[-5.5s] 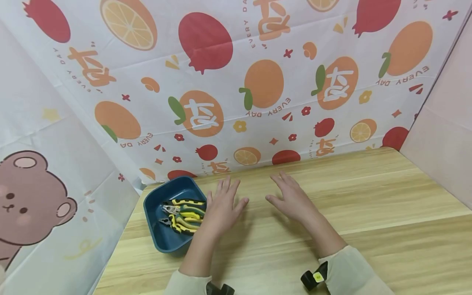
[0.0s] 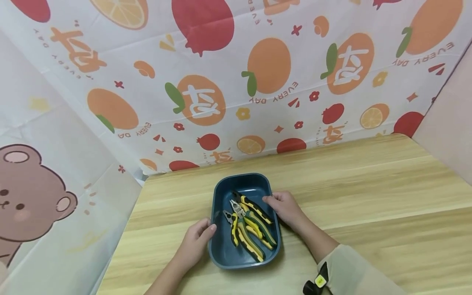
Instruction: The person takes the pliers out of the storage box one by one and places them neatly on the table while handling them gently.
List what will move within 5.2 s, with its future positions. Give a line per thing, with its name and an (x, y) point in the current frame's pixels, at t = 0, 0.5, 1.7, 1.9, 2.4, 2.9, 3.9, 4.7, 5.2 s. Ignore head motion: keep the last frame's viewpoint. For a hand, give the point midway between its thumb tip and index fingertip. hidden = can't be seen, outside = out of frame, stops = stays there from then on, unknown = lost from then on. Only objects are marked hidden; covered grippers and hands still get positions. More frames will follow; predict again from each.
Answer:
green and yellow combination pliers: (248, 219) (248, 219) (230, 218) (224, 216) (207, 208) (214, 204) (215, 198) (215, 205) (212, 207)
left hand: (202, 230) (202, 222) stops
right hand: (255, 205) (255, 204) (225, 236) (223, 240) (213, 233) (217, 224) (220, 220) stops

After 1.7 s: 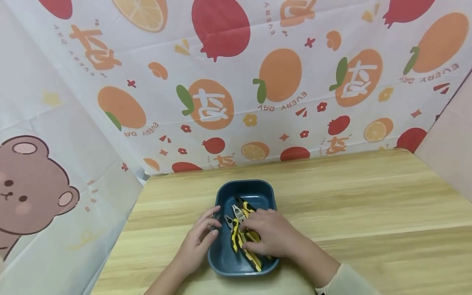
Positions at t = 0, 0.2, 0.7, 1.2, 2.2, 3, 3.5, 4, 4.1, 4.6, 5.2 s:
right hand: (229, 240) (226, 244) (217, 237) (221, 228) (224, 225) (223, 228) (224, 224) (228, 223) stops

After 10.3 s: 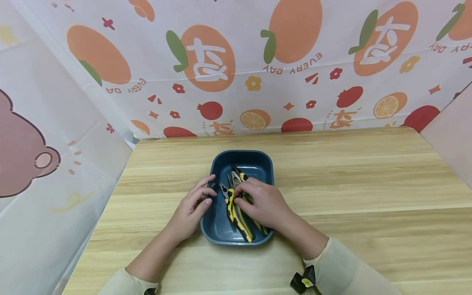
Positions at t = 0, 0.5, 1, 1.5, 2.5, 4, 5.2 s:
right hand: (222, 199) (222, 200) (220, 194) (220, 184) (221, 184) (220, 192) (221, 193)

